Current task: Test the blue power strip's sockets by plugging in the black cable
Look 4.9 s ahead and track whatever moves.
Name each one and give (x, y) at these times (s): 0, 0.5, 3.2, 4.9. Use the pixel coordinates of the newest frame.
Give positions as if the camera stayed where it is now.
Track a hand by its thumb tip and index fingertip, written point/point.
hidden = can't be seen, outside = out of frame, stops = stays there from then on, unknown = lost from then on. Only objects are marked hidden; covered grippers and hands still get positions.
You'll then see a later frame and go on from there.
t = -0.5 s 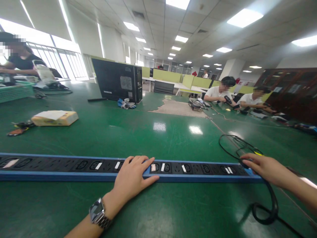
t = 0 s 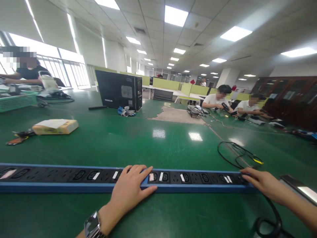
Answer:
black power cable with plug: (244, 178) (246, 169) (258, 146) (13, 175)
left hand: (154, 186)/(153, 168) (154, 186)/(153, 168) (153, 186)/(153, 169) (29, 166)/(6, 182)
right hand: (242, 176)/(239, 175) (250, 167)/(246, 167) (264, 150)/(260, 146) (131, 223)/(137, 224)

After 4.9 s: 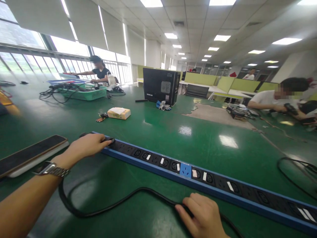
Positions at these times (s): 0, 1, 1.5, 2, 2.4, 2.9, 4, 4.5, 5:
black power cable with plug: (110, 141) (110, 140) (111, 141) (109, 127) (159, 156) (154, 154) (184, 152) (186, 166) (188, 169)
left hand: (114, 137)/(104, 144) (114, 140)/(106, 145) (115, 141)/(107, 148) (112, 125)/(104, 132) (163, 156)/(154, 166) (158, 154)/(147, 164) (191, 152)/(178, 164) (190, 168)/(179, 179) (191, 172)/(182, 173)
right hand: (180, 206)/(184, 210) (180, 200)/(183, 205) (180, 200)/(182, 204) (183, 193)/(181, 175) (185, 194)/(182, 176) (188, 198)/(183, 188) (217, 213)/(221, 225) unknown

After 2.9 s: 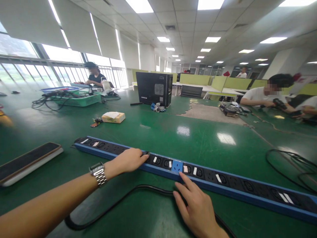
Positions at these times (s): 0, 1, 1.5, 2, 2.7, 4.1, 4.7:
black power cable with plug: (146, 155) (171, 149) (176, 163) (178, 166) (217, 166) (210, 174) (251, 165)
left hand: (149, 154)/(140, 164) (177, 149)/(166, 161) (179, 165)/(169, 177) (181, 169)/(173, 171) (221, 176)/(210, 176) (196, 184)/(191, 162) (199, 179)/(196, 165)
right hand: (178, 194)/(174, 185) (204, 205)/(209, 216) unknown

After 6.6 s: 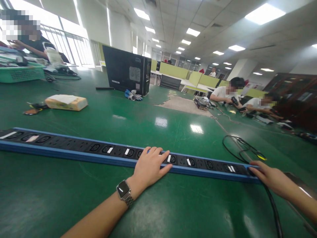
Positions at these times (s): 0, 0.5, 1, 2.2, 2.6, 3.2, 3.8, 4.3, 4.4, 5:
black power cable with plug: (252, 170) (252, 168) (253, 165) (277, 159) (252, 162) (256, 169) (254, 168) (248, 169) stops
left hand: (171, 165)/(170, 153) (171, 164)/(170, 152) (171, 165)/(170, 153) (171, 164)/(170, 153) (141, 156)/(137, 146) (134, 150)/(131, 146) stops

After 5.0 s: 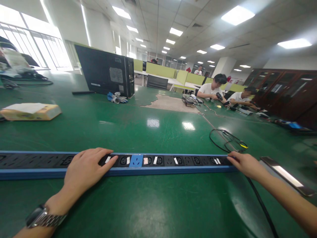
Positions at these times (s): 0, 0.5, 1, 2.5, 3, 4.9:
black power cable with plug: (231, 159) (235, 147) (208, 159) (209, 143) (172, 160) (94, 124)
left hand: (116, 157)/(113, 154) (116, 157)/(112, 154) (115, 157)/(112, 154) (116, 157)/(113, 155) (115, 157)/(112, 155) (101, 120)/(101, 120)
right hand: (229, 157)/(228, 158) (232, 148)/(231, 148) (207, 154)/(207, 158) (204, 144)/(204, 145) (173, 152)/(174, 157) unknown

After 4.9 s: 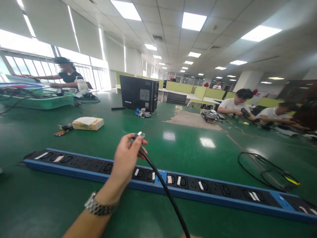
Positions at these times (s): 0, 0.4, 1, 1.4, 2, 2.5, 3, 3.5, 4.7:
black power cable with plug: (137, 139) (146, 151) (151, 170) (150, 171) (151, 173) (157, 172) (161, 174) (156, 174) (163, 175)
left hand: (143, 137)/(140, 136) (153, 152)/(151, 146) (158, 169)/(156, 168) (155, 170)/(152, 170) (156, 172)/(151, 175) (163, 173)/(158, 175) (167, 176)/(162, 174) (160, 168)/(159, 176) (166, 177)/(163, 173)

